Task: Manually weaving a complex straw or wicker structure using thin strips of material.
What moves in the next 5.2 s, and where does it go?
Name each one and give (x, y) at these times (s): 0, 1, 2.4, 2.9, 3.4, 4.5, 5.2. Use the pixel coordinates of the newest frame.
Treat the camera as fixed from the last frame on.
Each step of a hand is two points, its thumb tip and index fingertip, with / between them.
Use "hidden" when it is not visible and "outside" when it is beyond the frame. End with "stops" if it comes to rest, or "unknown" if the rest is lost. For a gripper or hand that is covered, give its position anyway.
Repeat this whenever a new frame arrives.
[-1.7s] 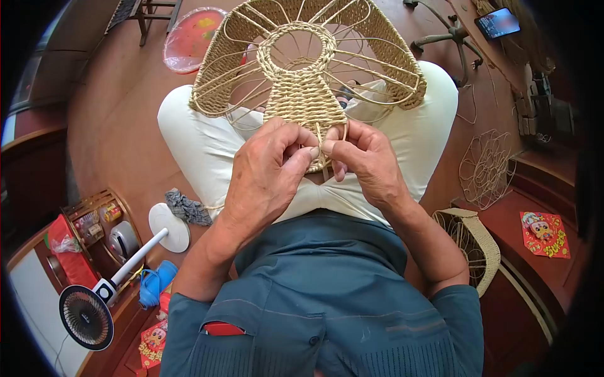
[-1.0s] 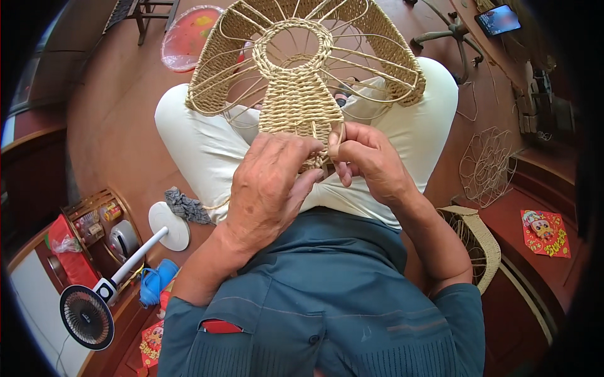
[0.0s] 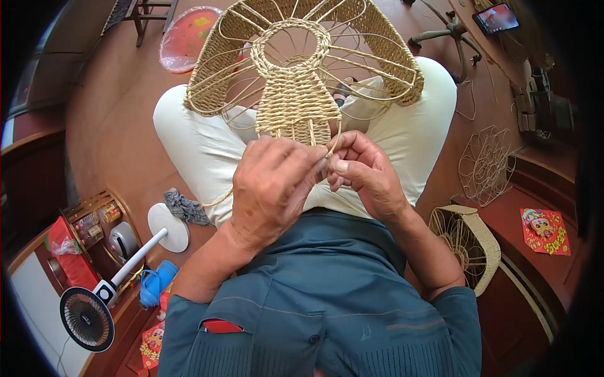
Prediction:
long twisted straw cord: (219, 200) (256, 171) (208, 206) (208, 186) (200, 202) (188, 184) (231, 189)
left hand: (318, 165)/(322, 151) (278, 169)/(261, 139) (277, 153)/(268, 153) (270, 145)/(284, 150) (270, 156)/(262, 161) (115, 219)/(125, 216) (197, 189)/(199, 176)
right hand: (338, 162)/(329, 148) (330, 161)/(331, 162) (311, 169)/(292, 164) (315, 169)/(292, 163) (299, 168)/(298, 162) (283, 164)/(295, 155) (288, 160)/(295, 154)

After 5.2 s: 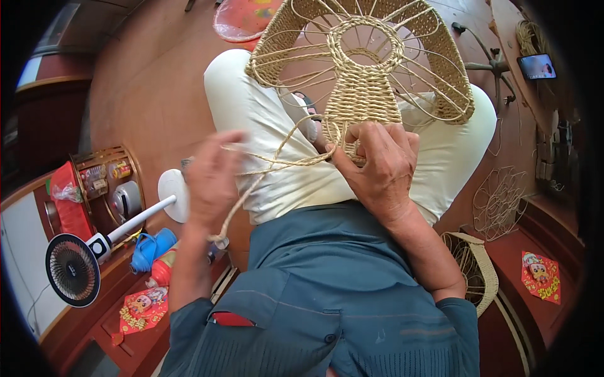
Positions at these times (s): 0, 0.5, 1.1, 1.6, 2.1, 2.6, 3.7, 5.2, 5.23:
long twisted straw cord: (269, 165) (235, 174) (250, 154) (251, 151) (254, 152) (257, 156) (253, 158) (258, 165) (258, 164)
left hand: (234, 156)/(238, 144) (127, 150)/(124, 145) (314, 140)/(330, 132) (318, 143)/(326, 134) (319, 140)/(335, 140) (326, 136)/(353, 140) (340, 150)/(349, 141) (357, 165)/(370, 147) (355, 165)/(367, 148)
right hand: (340, 148)/(351, 142) (335, 149)/(350, 144) (336, 148)/(351, 144) (336, 151)/(352, 143) (337, 152)/(355, 143) (339, 154)/(359, 141) (397, 143)/(395, 143) (372, 141)/(363, 123) (372, 140)/(363, 121)

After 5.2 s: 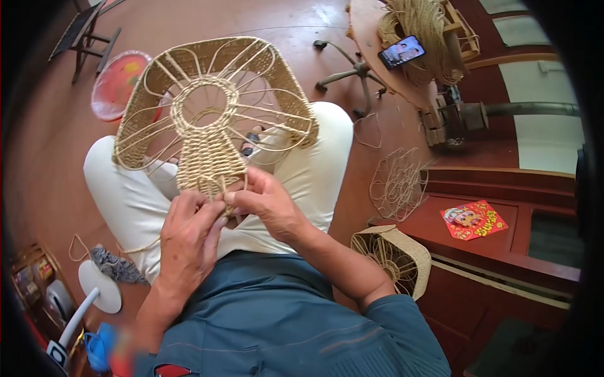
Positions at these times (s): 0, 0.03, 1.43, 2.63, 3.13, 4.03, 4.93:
long twisted straw cord: (142, 248) (142, 247) (151, 233) (247, 193) (286, 177) (364, 179) (305, 192)
right hand: (230, 195)/(220, 179) (229, 194)/(220, 178) (257, 186)/(240, 174) (270, 187)/(263, 189) (325, 167)/(323, 160) (455, 181)/(456, 182) (334, 156)/(331, 153)

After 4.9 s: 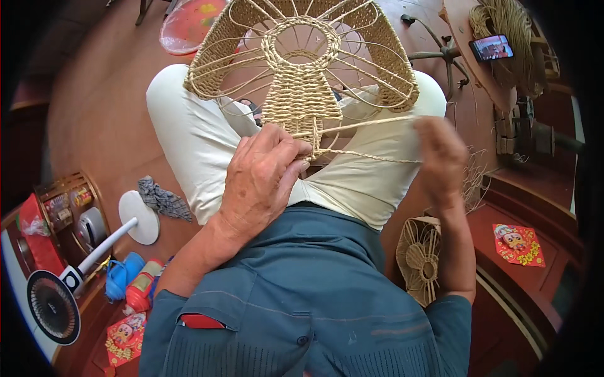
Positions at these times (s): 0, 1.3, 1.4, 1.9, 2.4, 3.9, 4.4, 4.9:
long twisted straw cord: (387, 158) (330, 162) (327, 166) (325, 163) (322, 163) (313, 150) (314, 148) (316, 140)
left hand: (298, 166)/(304, 150) (307, 152)/(302, 147) (304, 152)/(302, 147) (300, 156)/(308, 140) (306, 157)/(316, 146) (297, 140)/(306, 131) (301, 140)/(308, 131) (302, 139)/(309, 130)
right hand: (423, 130)/(421, 126) (342, 169)/(342, 171) (336, 172)/(331, 173) (333, 171)/(319, 164) (330, 166)/(318, 157) (320, 148)/(311, 144) (334, 151)/(330, 125) (331, 137)/(335, 123)

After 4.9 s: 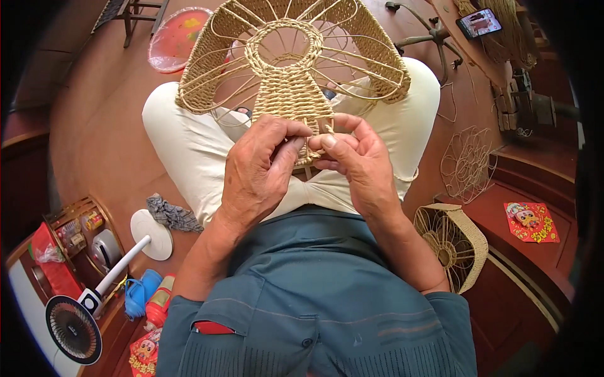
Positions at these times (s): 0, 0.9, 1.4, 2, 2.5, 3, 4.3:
long twisted straw cord: (311, 141) (427, 159) (427, 196) (417, 182) (382, 167) (417, 174) (321, 137)
left hand: (297, 142)/(303, 133) (318, 152)/(310, 147) (319, 156)/(308, 155) (316, 152)/(308, 154) (313, 150)/(306, 147) (315, 147)/(312, 143) (312, 138)/(310, 141)
right hand: (327, 136)/(329, 122) (482, 164)/(491, 158) (509, 212)/(509, 216) (506, 208)/(505, 211) (442, 160)/(443, 140) (485, 130)/(487, 120) (335, 163)/(337, 111)

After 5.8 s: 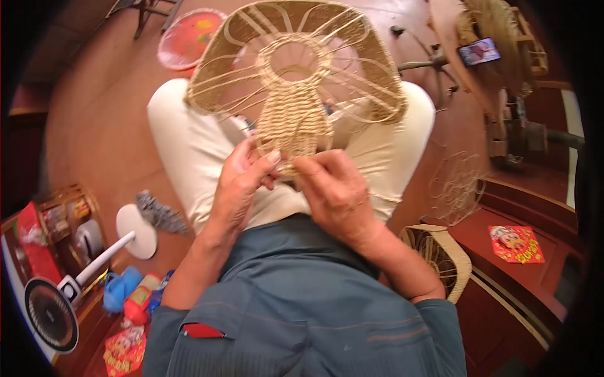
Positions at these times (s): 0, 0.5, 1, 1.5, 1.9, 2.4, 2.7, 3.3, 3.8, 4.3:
long twisted straw cord: (283, 168) (284, 167) (375, 203) (373, 199) (369, 192) (365, 184) (361, 185) (359, 182) (230, 163) (183, 185)
left hand: (275, 154)/(271, 140) (280, 157)/(275, 131) (266, 156)/(255, 134) (264, 151)/(257, 119) (258, 152)/(262, 131) (231, 150)/(258, 144) (229, 141)/(255, 144) (258, 166)/(264, 145) (201, 167)/(199, 149) (104, 201)/(91, 195)
right hand: (304, 179)/(300, 161) (300, 179)/(296, 161) (295, 181)/(296, 162) (280, 178)/(278, 156) (273, 177)/(272, 159) (269, 181)/(270, 165) (271, 184)/(271, 166) (274, 184)/(272, 167) (279, 174)/(278, 172) (277, 174)/(279, 173)

